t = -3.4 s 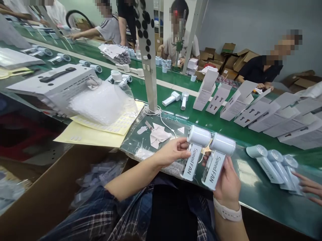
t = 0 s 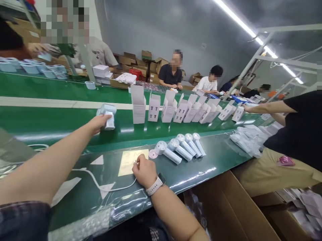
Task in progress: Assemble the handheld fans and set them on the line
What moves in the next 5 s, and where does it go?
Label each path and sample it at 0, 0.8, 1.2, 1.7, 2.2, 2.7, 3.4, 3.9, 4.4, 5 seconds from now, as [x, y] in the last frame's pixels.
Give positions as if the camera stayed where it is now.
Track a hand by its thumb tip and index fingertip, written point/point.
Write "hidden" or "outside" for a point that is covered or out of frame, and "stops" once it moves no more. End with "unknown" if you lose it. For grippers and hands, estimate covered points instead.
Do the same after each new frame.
light blue handheld fan: [102, 115] [53, 177] [42, 184] [29, 196] [44, 195] outside [13, 222] [85, 209] [95, 207] [33, 221]
light blue handheld fan: [110, 116] [104, 148] [94, 150] [92, 156] [97, 158] [12, 165] [76, 185] [115, 194] [118, 204] [88, 190]
white charging cable: [103, 186] [41, 196] [18, 190] [29, 183] [33, 181] [35, 174] stops
white wiping cloth: [63, 191] [63, 191] [63, 191] [63, 191] [63, 191] [77, 180] [99, 165] [123, 186] [117, 188] [84, 152]
left hand: [117, 110]/[113, 115] outside/[75, 175] outside/[67, 183] outside/[54, 196] outside/[66, 194] unknown
right hand: [135, 165]/[136, 163] [78, 218]/[89, 225] [69, 221]/[76, 232] [85, 207]/[92, 220] [89, 205]/[101, 221] [101, 198]/[108, 202] [91, 160]/[80, 161] [103, 168]/[107, 162] [94, 201]/[77, 198] [57, 143]/[61, 142]

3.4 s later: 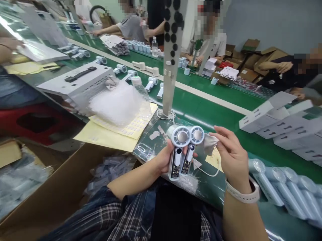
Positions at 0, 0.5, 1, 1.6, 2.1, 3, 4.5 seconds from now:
light blue handheld fan: [179, 147] [219, 177] [205, 173] [182, 154] [199, 158] [209, 150] [204, 149]
light blue handheld fan: [193, 145] [234, 184] [216, 186] [197, 157] [226, 157] [236, 167] [229, 164]
white wiping cloth: [210, 143] [217, 171] [215, 169] [204, 126] [184, 135] stops
left hand: [170, 139]/[186, 155] [220, 168]/[221, 173] [211, 158]/[216, 178] [174, 144]/[184, 164] [200, 159]/[204, 155] [214, 172]/[209, 158] [210, 162]/[204, 152]
right hand: [218, 139]/[210, 135] [233, 155]/[222, 147] [217, 172]/[209, 161] [207, 115]/[197, 113] [208, 183]/[211, 159] [227, 180]/[224, 169] [223, 172]/[219, 166]

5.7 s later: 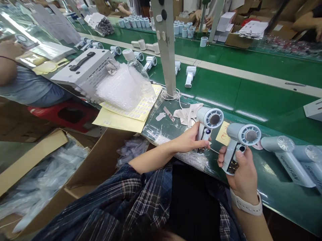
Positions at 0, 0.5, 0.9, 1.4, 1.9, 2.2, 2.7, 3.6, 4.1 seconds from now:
light blue handheld fan: [207, 126] [219, 136] [213, 136] [217, 133] [223, 136] [215, 151] [212, 162] [136, 131] [172, 103]
light blue handheld fan: [239, 144] [245, 148] [242, 146] [254, 150] [248, 152] [251, 166] [249, 182] outside outside
left hand: [213, 146]/[208, 130] [213, 134]/[210, 132] [221, 144]/[221, 144] [218, 142]/[221, 129] [220, 150]/[217, 136] [216, 155]/[225, 145] [218, 160]/[227, 156] [174, 160]/[180, 142] [205, 117]/[203, 97]
right hand: [235, 148]/[234, 142] [249, 154]/[234, 148] [246, 148]/[234, 143] [267, 156]/[250, 144] [251, 148]/[242, 141] [225, 165]/[245, 148] [224, 181]/[245, 159] unknown

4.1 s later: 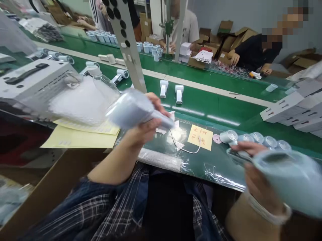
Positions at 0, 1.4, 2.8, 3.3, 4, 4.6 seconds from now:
light blue handheld fan: [137, 112] [221, 136] stops
light blue handheld fan: [282, 175] [248, 160] [184, 164] [180, 161] [163, 157] [162, 154]
light blue handheld fan: [164, 88] hidden [138, 120] stops
light blue handheld fan: [179, 93] hidden [151, 123] stops
right hand: [240, 165]/[243, 155] [260, 155]/[238, 153] [186, 160]/[180, 149] [180, 159]/[176, 149] [161, 154]/[163, 152] [161, 152]/[162, 151]

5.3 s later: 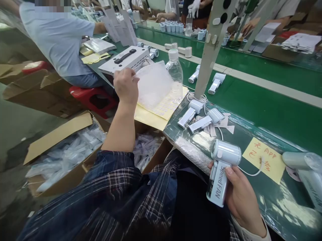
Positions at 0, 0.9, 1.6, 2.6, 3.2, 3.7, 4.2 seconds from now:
light blue handheld fan: [223, 169] [260, 184] [230, 169] [262, 185] [116, 134] hidden hidden
light blue handheld fan: [216, 82] [216, 82] [216, 82] [216, 82] [216, 82] [236, 88] [228, 84]
light blue handheld fan: [195, 74] [195, 74] [195, 74] [195, 74] [195, 74] [195, 74] [224, 79]
translucent plastic bag: [151, 82] [214, 131] [199, 130] [250, 131] [118, 137] hidden hidden
left hand: [140, 81]/[136, 75] [217, 154]/[224, 155] [222, 150]/[239, 144] [244, 164]/[267, 161] [101, 103]/[99, 91] [247, 95]/[241, 90] [230, 91]/[218, 86]
right hand: [225, 164]/[218, 161] [246, 191]/[247, 177] [228, 179]/[232, 165] [279, 191]/[241, 172] [258, 160]/[257, 153] [261, 160]/[259, 162] [254, 155]/[253, 149]

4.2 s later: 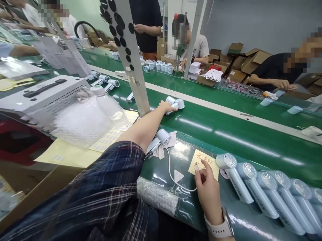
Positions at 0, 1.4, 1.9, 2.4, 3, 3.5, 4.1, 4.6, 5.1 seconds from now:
light blue handheld fan: [178, 105] hidden [153, 155] [152, 164] [199, 188] [202, 201] [195, 193] [198, 199] [194, 199]
light blue handheld fan: [170, 102] hidden [106, 176] [120, 182] [140, 186] [156, 189] [160, 187] [159, 195] [155, 195]
right hand: [197, 169]/[199, 162] [158, 200]/[160, 210] [154, 207]/[155, 214] [166, 197]/[166, 207] [181, 206]/[190, 186] [195, 218]/[193, 200] [191, 208]/[189, 193] [194, 210]/[191, 196] [193, 209]/[188, 196]

